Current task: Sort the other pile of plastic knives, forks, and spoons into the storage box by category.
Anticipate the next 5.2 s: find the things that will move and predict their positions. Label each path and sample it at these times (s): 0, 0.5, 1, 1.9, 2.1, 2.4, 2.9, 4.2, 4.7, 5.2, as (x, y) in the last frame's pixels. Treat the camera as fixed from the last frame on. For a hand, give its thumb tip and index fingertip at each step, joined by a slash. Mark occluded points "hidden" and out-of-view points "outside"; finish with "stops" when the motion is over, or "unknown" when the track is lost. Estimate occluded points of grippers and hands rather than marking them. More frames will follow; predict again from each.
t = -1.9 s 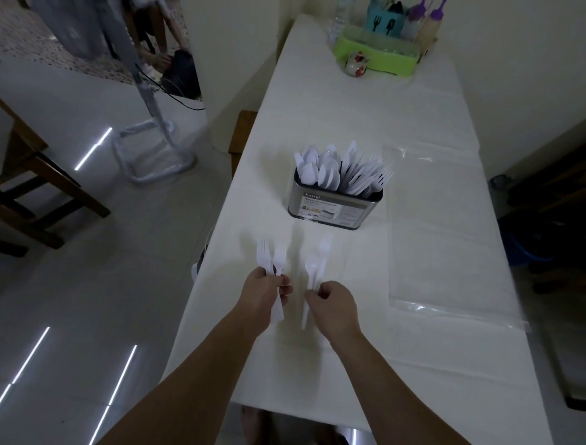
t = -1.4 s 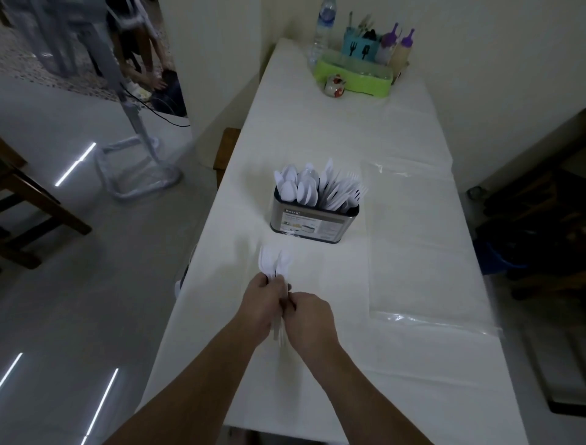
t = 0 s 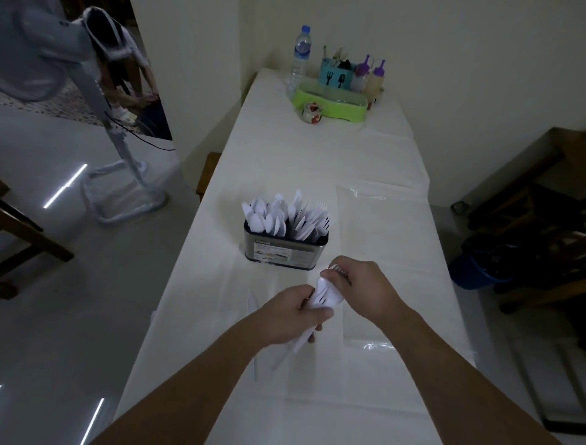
bunch of white plastic forks: (313, 310) (337, 285) (349, 276) (353, 218) (352, 216) (350, 216) (336, 219) (318, 232) stops
white plastic knife: (255, 330) (255, 330) (255, 330) (255, 330) (255, 330) (255, 330) (255, 330) hidden (250, 327) (275, 319)
left hand: (329, 307)/(322, 312) (338, 294)/(329, 306) (358, 288)/(343, 279) (316, 253)/(306, 230) (312, 252)/(307, 230) (318, 253)/(323, 237) (318, 243)/(316, 251) (223, 308)/(226, 295) (223, 335)/(225, 333) (225, 358)/(223, 346)
right hand: (326, 271)/(331, 279) (338, 278)/(337, 269) (353, 263)/(349, 262) (365, 201)/(360, 201) (365, 197)/(360, 196) (362, 198)/(357, 199) (344, 201)/(342, 203) (287, 284)/(288, 271) (248, 329)/(259, 324) (270, 313)/(277, 287)

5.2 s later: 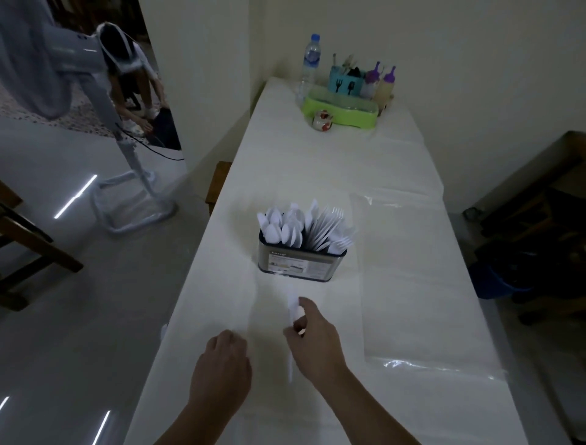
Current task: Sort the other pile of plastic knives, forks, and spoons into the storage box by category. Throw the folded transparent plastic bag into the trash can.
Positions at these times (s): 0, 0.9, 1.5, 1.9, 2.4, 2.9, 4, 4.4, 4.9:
white plastic knife: (293, 335) (354, 218) (328, 234) (326, 235) hidden hidden hidden hidden hidden
left hand: (240, 377)/(238, 364) (313, 277)/(310, 256) (308, 284)/(309, 261) (307, 285)/(307, 261) (311, 281)/(307, 258) (363, 326)/(351, 292) (430, 378)/(420, 333) (419, 370)/(416, 340) (398, 364)/(413, 336)
right hand: (288, 329)/(294, 301) (360, 216)/(361, 217) (334, 229)/(338, 245) (332, 225)/(339, 247) (337, 240)/(340, 234) (422, 308)/(437, 276) (478, 378)/(469, 341) (480, 399)/(472, 379) (482, 394)/(473, 378)

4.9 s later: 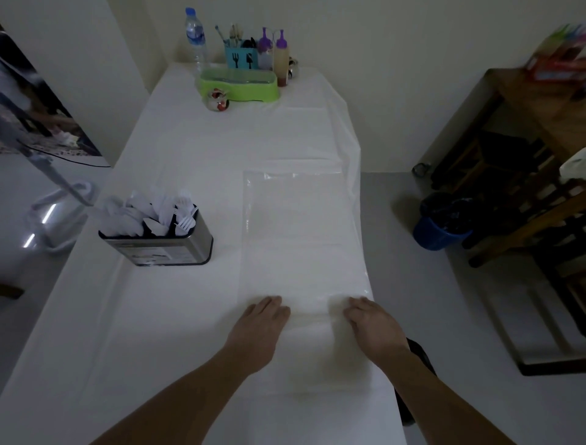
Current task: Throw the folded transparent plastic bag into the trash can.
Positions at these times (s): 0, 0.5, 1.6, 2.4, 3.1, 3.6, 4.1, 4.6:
transparent plastic zip bag: (300, 239) (303, 246) (311, 247) (302, 233) (308, 241) (310, 252) (391, 277) (463, 327)
left hand: (267, 331)/(285, 301) (237, 322)/(252, 282) (257, 268)/(255, 261) (243, 245)/(236, 232) (251, 248)/(250, 256) (249, 259)/(249, 241) (340, 299)/(345, 275) (420, 323)/(415, 307)
right hand: (357, 344)/(348, 330) (367, 317)/(360, 315) (361, 269)/(367, 269) (352, 239)/(361, 233) (366, 254)/(364, 254) (365, 274)/(363, 273) (462, 331)/(461, 328) (533, 391)/(530, 386)

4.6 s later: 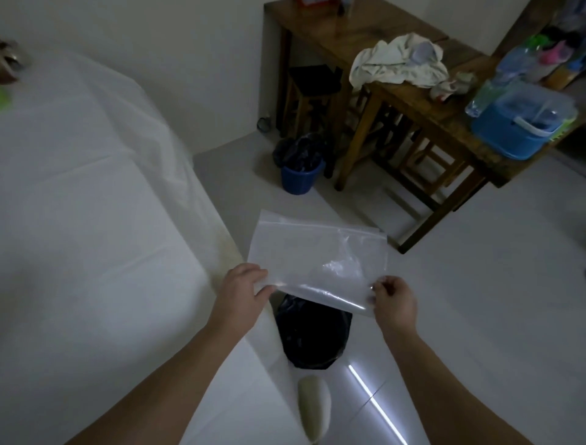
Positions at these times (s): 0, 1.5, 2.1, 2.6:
transparent plastic zip bag: (319, 261) (336, 308) (328, 327) (324, 320)
left hand: (271, 288)/(263, 274) (309, 330)/(309, 330) (327, 365)/(329, 349) (322, 346)/(319, 333)
right hand: (381, 287)/(376, 285) (371, 313)/(365, 312) (363, 340)/(355, 339) (336, 336)/(335, 341)

